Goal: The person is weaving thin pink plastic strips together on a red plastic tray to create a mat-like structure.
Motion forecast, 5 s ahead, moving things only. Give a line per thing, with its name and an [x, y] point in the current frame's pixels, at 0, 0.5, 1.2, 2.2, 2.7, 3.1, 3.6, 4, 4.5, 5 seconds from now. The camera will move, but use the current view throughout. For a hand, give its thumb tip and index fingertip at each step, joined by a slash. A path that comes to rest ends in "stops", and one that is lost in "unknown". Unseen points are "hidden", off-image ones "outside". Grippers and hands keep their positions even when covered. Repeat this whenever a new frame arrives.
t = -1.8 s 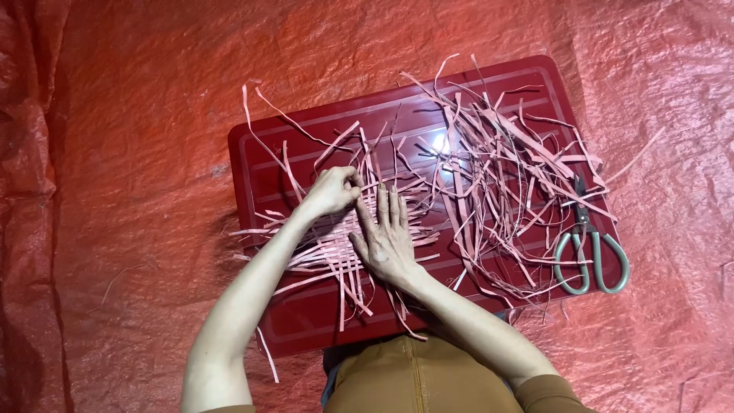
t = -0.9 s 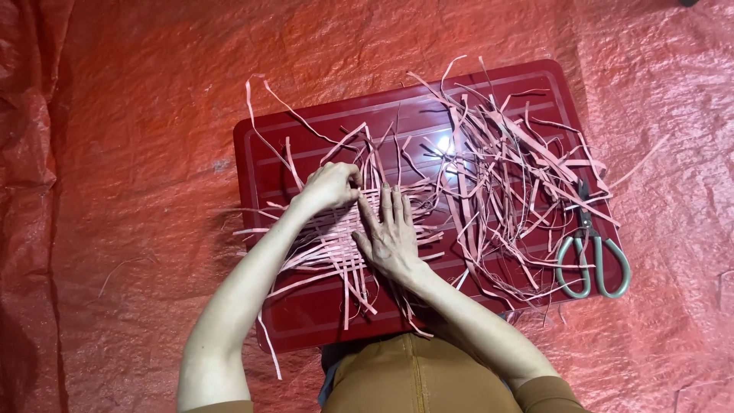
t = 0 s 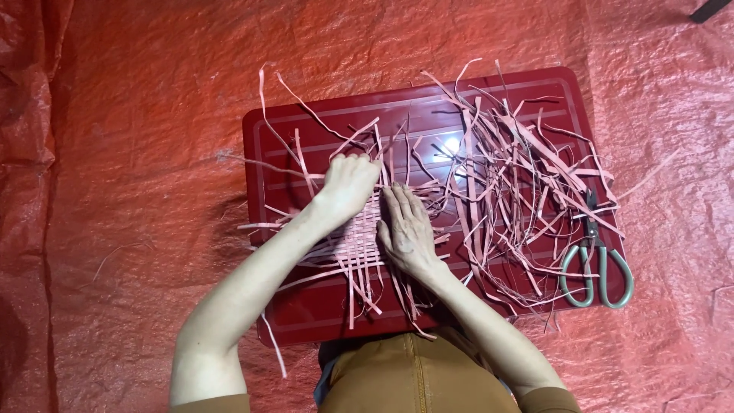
thin pink plastic strip: [327, 178] [339, 177] [374, 191] [361, 194] [359, 196] [368, 188] [358, 183] stops
left hand: [368, 174]/[372, 175] [366, 179]/[366, 178] [412, 185]/[415, 173] [381, 190]/[378, 191] [385, 182]/[377, 179] [385, 182]/[383, 179] [366, 183]/[370, 178] [358, 183]/[371, 167] [347, 189]/[359, 187] [374, 171]/[370, 172]
right hand: [380, 226]/[385, 191] [407, 192]/[400, 170] [397, 188]/[393, 188] [400, 179]/[393, 186] [399, 181]/[389, 185] [396, 184]/[388, 183] [386, 185]/[380, 181] [379, 187]/[381, 168] [374, 187]/[375, 181] [379, 182]/[379, 178]

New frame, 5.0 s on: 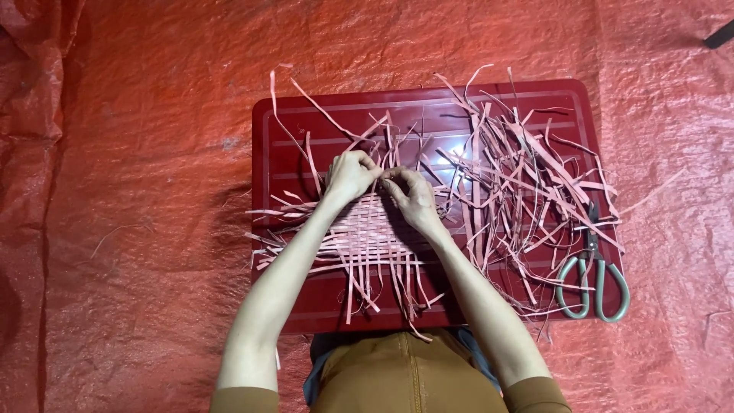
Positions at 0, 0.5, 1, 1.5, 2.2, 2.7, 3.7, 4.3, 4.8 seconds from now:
thin pink plastic strip: [365, 174] [361, 171] [356, 191] [345, 187] [350, 178] [350, 181] [339, 178] [339, 179] [336, 184]
left hand: [378, 168]/[375, 169] [364, 185]/[375, 173] [346, 195]/[354, 192] [347, 193]/[357, 187] [333, 223]/[348, 233] [346, 176]/[341, 159] [340, 223]/[355, 188] [332, 193]/[322, 176] [324, 188]/[326, 181]
right hand: [383, 179]/[383, 175] [378, 191]/[377, 186] [382, 190]/[381, 184] [362, 193]/[356, 184] [369, 183]/[364, 182] [364, 184]/[363, 182] [355, 191]/[353, 177] [358, 192]/[350, 173] [357, 193]/[353, 181]

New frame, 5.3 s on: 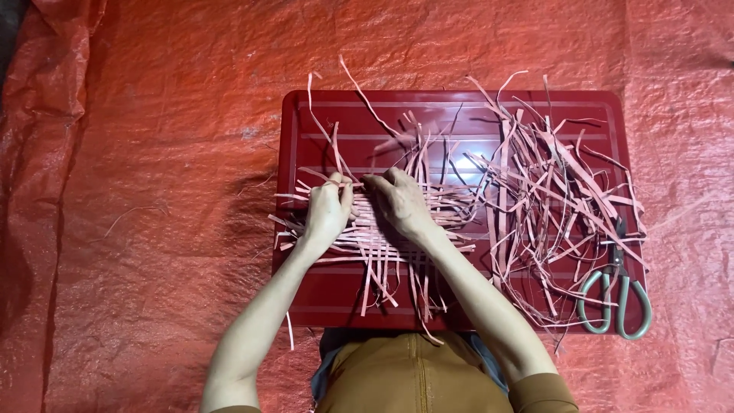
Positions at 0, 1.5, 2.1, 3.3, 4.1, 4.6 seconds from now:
long pink strip with bent tip: [333, 148] [341, 145] [334, 151] [316, 158] [316, 164] [309, 185]
flat pink plastic strip: [342, 187] [357, 188] stops
left hand: [351, 187]/[355, 188] [342, 190]/[349, 185] [347, 190]/[351, 183] [358, 186]/[353, 182] [356, 188]/[351, 192] [337, 209]/[343, 201]

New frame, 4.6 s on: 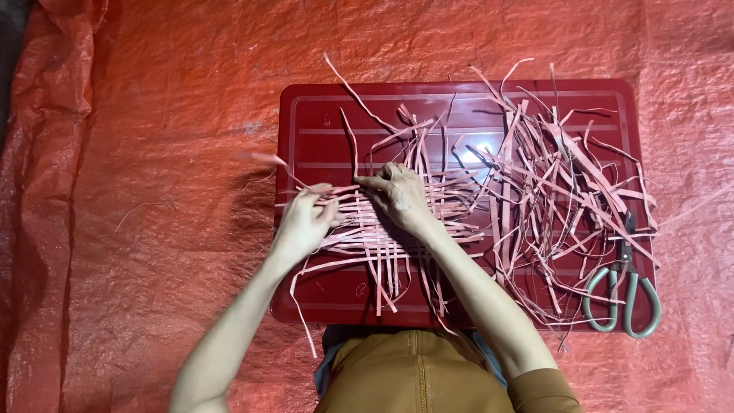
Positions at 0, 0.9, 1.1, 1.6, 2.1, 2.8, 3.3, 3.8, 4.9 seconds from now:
thin pink plastic strip: [353, 188] [361, 186] [360, 186] [361, 186] [358, 190] [359, 189] [359, 190] [359, 188] [368, 189]
long pink strip with bent tip: [303, 186] [310, 163] [301, 162] [284, 195] [280, 195] [281, 194] [282, 193] [284, 193] [288, 204]
flat pink plastic strip: [356, 188] [356, 188] [356, 188] [356, 188] [356, 188] [356, 188] [356, 189] [358, 188] [371, 184]
left hand: [333, 209]/[339, 201] [348, 190]/[351, 185] [347, 189]/[348, 186] [352, 183]/[350, 184] [344, 186]/[347, 186] [346, 192]/[346, 194] [350, 189]/[355, 188] [355, 192]/[360, 185] [363, 193]/[360, 191]
right hand: [370, 191]/[360, 183] [371, 190]/[375, 180] [368, 192]/[375, 181] [371, 193]/[378, 182] [374, 195]/[371, 191] [373, 194]/[367, 189] [372, 194]/[368, 188] [375, 194]/[369, 187] [374, 227]/[374, 201]

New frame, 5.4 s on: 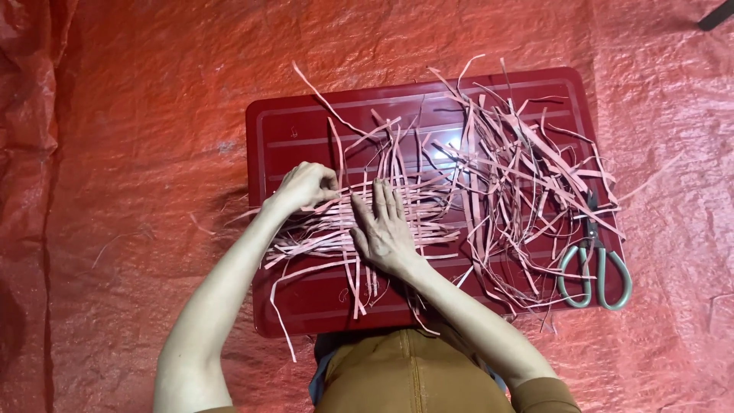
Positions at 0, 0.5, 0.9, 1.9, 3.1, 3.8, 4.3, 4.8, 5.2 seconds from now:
left hand: [339, 199]/[335, 194] [369, 216]/[376, 206] [376, 215]/[365, 184] [382, 214]/[370, 187] [376, 215]/[369, 190] [354, 227]/[343, 197] [351, 229]/[340, 198] [351, 231]/[343, 198] [371, 306]/[378, 278]
right hand: [352, 229]/[352, 197] [363, 226]/[359, 188] [385, 211]/[396, 180] [389, 209]/[396, 183] [389, 212]/[393, 187] [358, 225]/[360, 192] [358, 225]/[359, 191] [358, 225]/[360, 191] [413, 203]/[411, 178]

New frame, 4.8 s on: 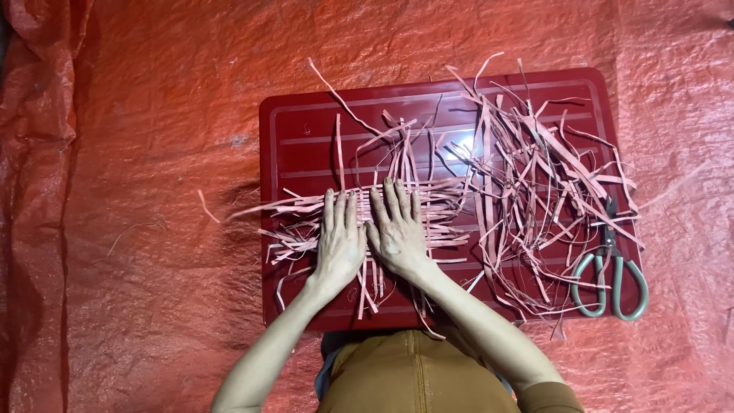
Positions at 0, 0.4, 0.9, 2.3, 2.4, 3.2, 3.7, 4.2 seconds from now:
flat pink plastic strip: [342, 189] [342, 189] [342, 189] [333, 196] [333, 197] [335, 203] [334, 204] [330, 191]
left hand: [361, 230]/[353, 197] [379, 309]/[387, 281] [344, 294]/[341, 280] [351, 273]/[350, 254] [350, 272]/[349, 255] [353, 273]/[349, 258] [356, 268]/[342, 252] [354, 267]/[346, 249]
right hand: [368, 225]/[371, 191] [425, 205]/[424, 180] [393, 219]/[396, 192] [372, 216]/[375, 183] [373, 216]/[376, 182] [372, 217]/[376, 189] [372, 220]/[376, 190] [337, 221]/[332, 193]

